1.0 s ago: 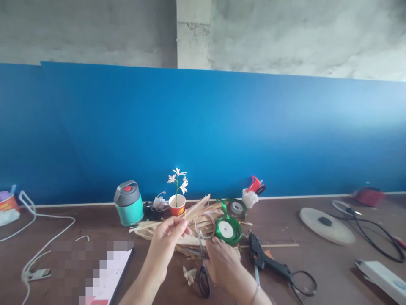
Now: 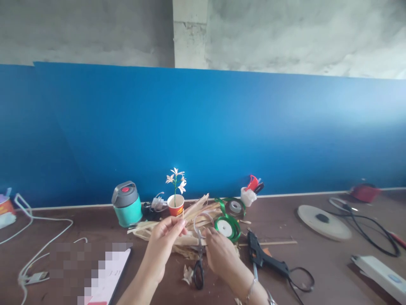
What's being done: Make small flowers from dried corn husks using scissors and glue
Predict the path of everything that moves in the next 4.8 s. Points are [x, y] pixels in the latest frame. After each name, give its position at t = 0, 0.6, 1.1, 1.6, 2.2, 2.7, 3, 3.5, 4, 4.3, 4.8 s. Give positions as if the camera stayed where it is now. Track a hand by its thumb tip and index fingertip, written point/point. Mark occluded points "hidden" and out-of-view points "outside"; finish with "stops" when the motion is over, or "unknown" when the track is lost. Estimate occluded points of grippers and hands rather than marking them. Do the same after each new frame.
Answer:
black hot glue gun: [261, 256] [261, 256] [261, 256] [257, 248] [253, 242] [240, 218] [213, 211] [219, 210] stops
thin corn husk flower center: [184, 218] [185, 220] [186, 220] [187, 221] [192, 226] [193, 226] [196, 230] [195, 227] stops
left hand: [187, 219]/[186, 229] [188, 222]/[188, 230] [189, 222]/[188, 231] [190, 223]/[189, 232] [193, 226]/[193, 233] [197, 227]/[195, 236] [201, 231]/[199, 240] [195, 232]/[196, 238] [193, 230]/[193, 238] [194, 229]/[194, 238] [193, 227]/[193, 235]
right hand: [214, 248]/[204, 235] [234, 230]/[230, 229] [252, 224]/[245, 225] unknown

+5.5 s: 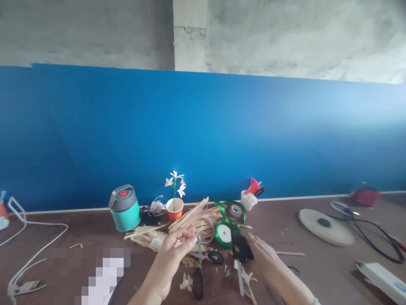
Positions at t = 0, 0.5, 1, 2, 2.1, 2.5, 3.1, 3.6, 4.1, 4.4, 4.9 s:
black hot glue gun: [240, 246] [248, 260] [241, 247] [222, 213] [222, 213] [220, 212] [208, 231] stops
thin corn husk flower center: [195, 236] [196, 234] [193, 233] [195, 234] [195, 234] [194, 232] [180, 224] stops
left hand: [197, 238]/[195, 241] [198, 237]/[196, 241] [193, 234]/[193, 240] [195, 236]/[194, 246] [194, 236]/[195, 246] [189, 235]/[191, 243] [176, 225]/[179, 230] stops
right hand: [254, 261]/[241, 243] [260, 269]/[245, 246] unknown

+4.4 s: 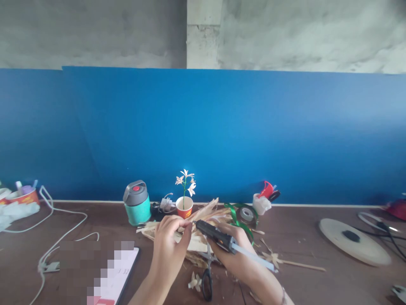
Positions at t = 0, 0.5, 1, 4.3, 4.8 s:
black hot glue gun: [216, 236] [217, 235] [216, 235] [287, 251] [290, 274]
right hand: [211, 237]/[211, 242] [212, 234]/[213, 243] [211, 236]/[210, 239] [300, 269]/[287, 250] [302, 276]/[289, 259]

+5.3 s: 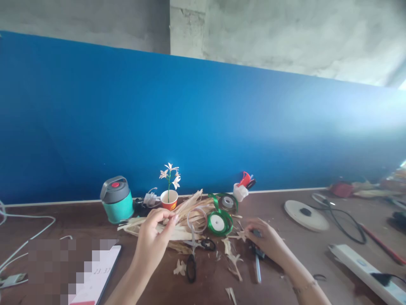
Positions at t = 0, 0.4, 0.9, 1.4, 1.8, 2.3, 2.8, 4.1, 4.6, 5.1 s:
small corn husk petal: hidden hidden hidden hidden hidden [179, 271] [194, 221] [194, 207] [191, 216] [191, 214]
loose corn husk flower: [242, 236] [233, 259] [233, 259] hidden hidden hidden hidden hidden hidden hidden
right hand: [246, 232]/[246, 238] [229, 239]/[222, 237] [234, 259]/[225, 253] [197, 261]/[191, 262] [182, 271]/[179, 274] [183, 267]/[177, 270] [191, 231]/[193, 220] [194, 209]/[193, 213] [195, 209]/[194, 214] [193, 211]/[196, 216]

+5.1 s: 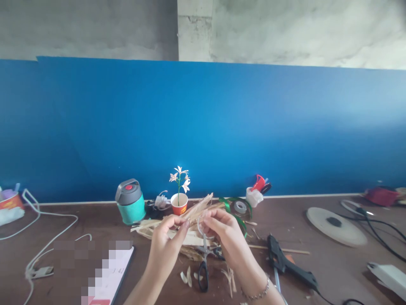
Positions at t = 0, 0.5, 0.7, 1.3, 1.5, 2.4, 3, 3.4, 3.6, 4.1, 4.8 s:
thin corn husk flower center: [188, 220] [191, 222] [192, 223] [193, 224] [194, 224] [194, 222] [197, 231] [196, 223] [198, 224] [197, 229] [195, 227]
left hand: [188, 221]/[188, 228] [186, 224]/[188, 231] [187, 225]/[189, 231] [188, 226]/[190, 233] [189, 226]/[191, 233] [192, 222]/[190, 232] [197, 233]/[195, 239] [192, 222]/[195, 228] [197, 226]/[198, 227] [199, 230]/[201, 230] [197, 227]/[198, 231]
right hand: [203, 216]/[206, 221] [205, 223]/[199, 226] [204, 222]/[198, 226] [204, 222]/[199, 226] [204, 222]/[199, 226] [202, 215]/[200, 212] [203, 216]/[205, 222] [203, 214]/[205, 223] [203, 214]/[204, 222] [203, 214]/[205, 223] [203, 214]/[204, 218]

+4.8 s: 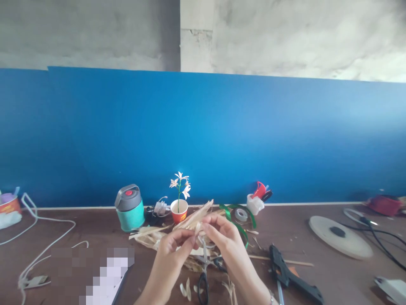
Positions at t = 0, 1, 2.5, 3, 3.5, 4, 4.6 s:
left hand: [198, 235]/[199, 240] [199, 233]/[197, 243] [197, 235]/[196, 245] [194, 234]/[193, 244] [194, 233]/[192, 245] [195, 234]/[192, 247] [195, 236]/[196, 248]
right hand: [204, 221]/[204, 225] [202, 225]/[204, 233] [202, 227]/[203, 234] [198, 232]/[199, 236] [196, 235]/[198, 237] [196, 237]/[199, 236] [196, 238]/[199, 242]

